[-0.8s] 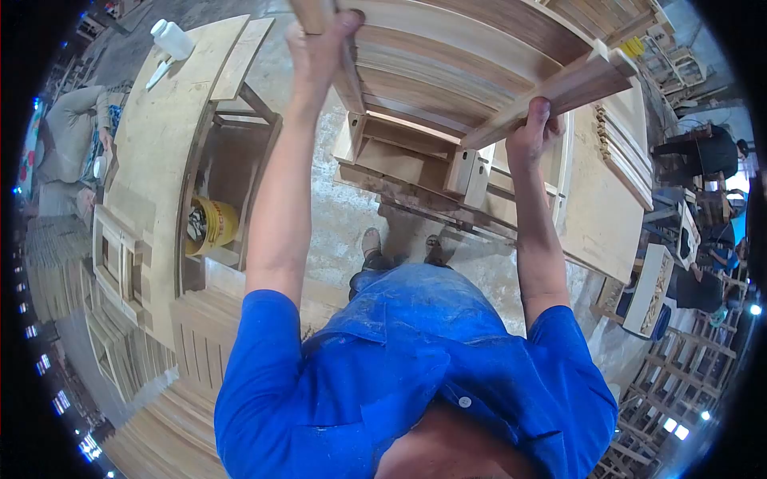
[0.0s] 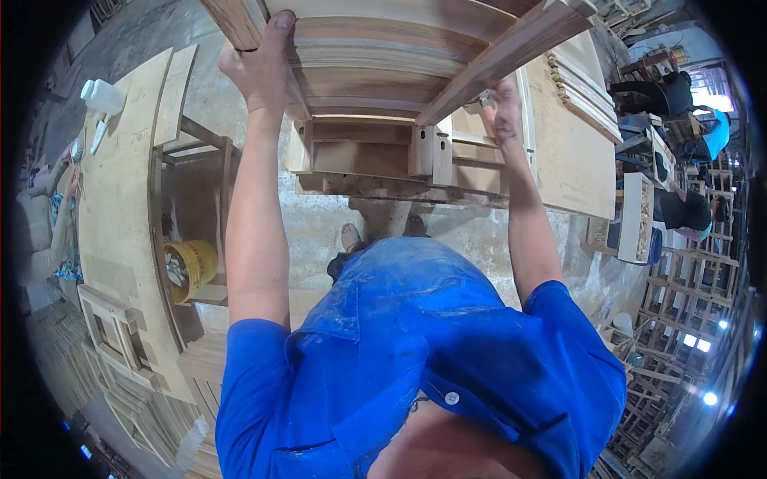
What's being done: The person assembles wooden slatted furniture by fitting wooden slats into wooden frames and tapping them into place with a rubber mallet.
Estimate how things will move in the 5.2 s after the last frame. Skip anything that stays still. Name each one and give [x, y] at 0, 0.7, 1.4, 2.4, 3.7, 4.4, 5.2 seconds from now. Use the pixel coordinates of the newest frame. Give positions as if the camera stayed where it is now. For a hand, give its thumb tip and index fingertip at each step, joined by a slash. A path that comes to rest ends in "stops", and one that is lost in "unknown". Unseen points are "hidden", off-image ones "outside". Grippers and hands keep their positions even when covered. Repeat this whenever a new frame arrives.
rubber mallet with red handle: [489, 103] [516, 121] [548, 145] [479, 145] stops
curved wooden slat: hidden hidden hidden [604, 125] [539, 137] [196, 147] [250, 72]
curved wooden slat: hidden hidden hidden [602, 131] [612, 163] [567, 131] [531, 82]
left hand: [291, 16]/[269, 15] [290, 11]/[282, 11] [251, 84]/[223, 65] [529, 166]/[517, 141] [560, 152]/[567, 131] [224, 133]/[222, 134] [274, 74]/[258, 83]
right hand: [487, 90]/[489, 88] [698, 107]/[702, 70] [539, 148]/[542, 144] [581, 110]/[576, 116] [626, 184]/[614, 169] [535, 146]/[545, 132] [432, 116]/[438, 119]

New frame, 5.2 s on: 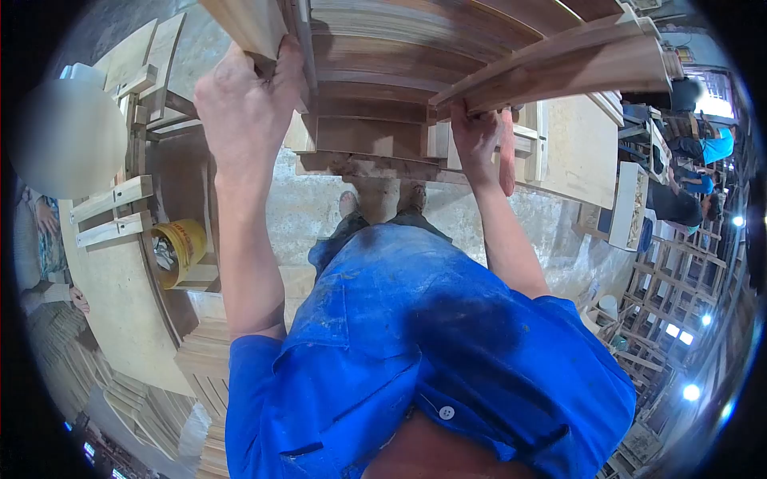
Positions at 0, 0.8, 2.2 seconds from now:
rubber mallet with red handle: [507, 146] [507, 146] [615, 144]
curved wooden slat: [261, 38] [263, 16] hidden
curved wooden slat: [563, 77] [549, 65] [431, 43]
left hand: [294, 42]/[271, 52] outside [539, 166]/[542, 128]
right hand: [458, 100]/[464, 103] outside [581, 177]/[581, 162]

